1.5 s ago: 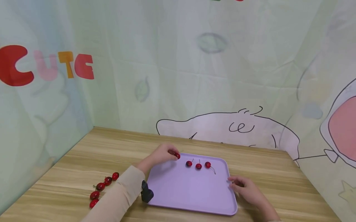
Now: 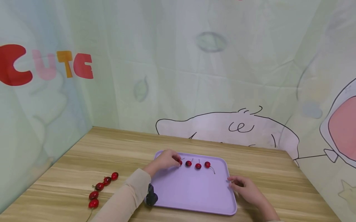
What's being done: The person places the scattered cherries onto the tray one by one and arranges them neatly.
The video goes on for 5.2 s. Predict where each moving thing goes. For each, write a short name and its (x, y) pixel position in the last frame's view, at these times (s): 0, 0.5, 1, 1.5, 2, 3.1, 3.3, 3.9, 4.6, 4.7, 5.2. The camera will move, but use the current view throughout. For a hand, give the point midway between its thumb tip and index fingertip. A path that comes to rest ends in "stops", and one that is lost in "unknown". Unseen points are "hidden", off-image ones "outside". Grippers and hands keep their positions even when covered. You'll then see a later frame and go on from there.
red cherry: (115, 176) (115, 176) (115, 176) (115, 176) (115, 176) (115, 175) (115, 175) (122, 164) (145, 157) (149, 156) (163, 157)
left hand: (175, 162) (169, 153) (156, 143) (136, 146) (120, 157) (113, 172) (113, 173) (120, 165) (142, 157) (146, 157) (159, 157)

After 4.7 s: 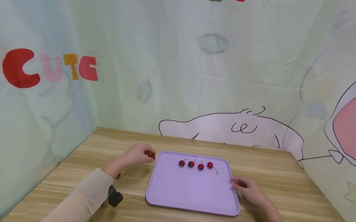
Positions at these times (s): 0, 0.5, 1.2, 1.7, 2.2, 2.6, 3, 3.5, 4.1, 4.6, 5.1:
red cherry: (152, 156) (166, 158) (172, 160) stops
left hand: (149, 157) (161, 157) (168, 160) (168, 160) (168, 160) (164, 155) (142, 149) (118, 161) (113, 171) (114, 175) (114, 174)

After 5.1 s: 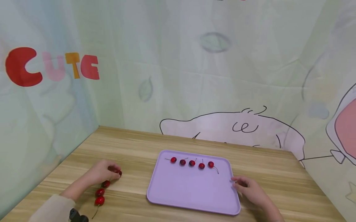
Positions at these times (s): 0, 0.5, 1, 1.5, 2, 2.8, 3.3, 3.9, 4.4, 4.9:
dark red cherry: (118, 173) (119, 169) (139, 158) (166, 160) (192, 169) (213, 184) stops
left hand: (115, 172) (117, 170) (136, 160) (162, 161) (187, 170) (207, 184) (208, 185) (208, 186) (207, 182) (187, 168)

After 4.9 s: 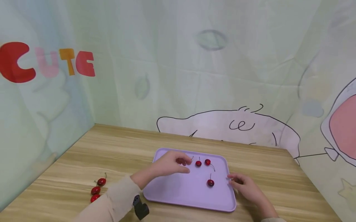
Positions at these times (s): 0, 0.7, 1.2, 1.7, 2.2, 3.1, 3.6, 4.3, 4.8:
red cherry: (101, 182) (101, 182) (101, 182) (101, 182) (102, 181) (103, 179) (113, 166) (143, 160) (160, 161)
left hand: (184, 166) (143, 152) (115, 155) (101, 168) (100, 174) (102, 174) (111, 165) (140, 160) (156, 161)

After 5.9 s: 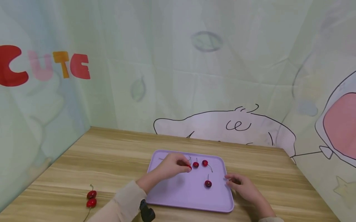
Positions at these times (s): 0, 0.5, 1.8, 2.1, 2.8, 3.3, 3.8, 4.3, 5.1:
red cherry: (189, 167) (195, 177) (196, 181) stops
left hand: (184, 168) (190, 176) (191, 180) (191, 179) (181, 164) (152, 153) (125, 155) (103, 164) (90, 179)

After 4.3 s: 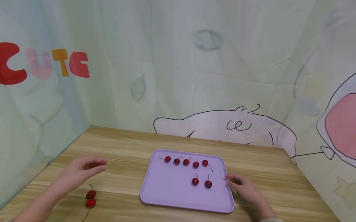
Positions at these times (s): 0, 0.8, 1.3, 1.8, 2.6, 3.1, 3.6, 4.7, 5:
red cherry: (91, 194) (91, 194) (91, 194) (93, 192) (100, 179) (125, 169) (148, 165) (180, 176) (183, 179)
left hand: (102, 164) (90, 178) (89, 183) (90, 187) (97, 177) (122, 168) (145, 165) (176, 174) (178, 177)

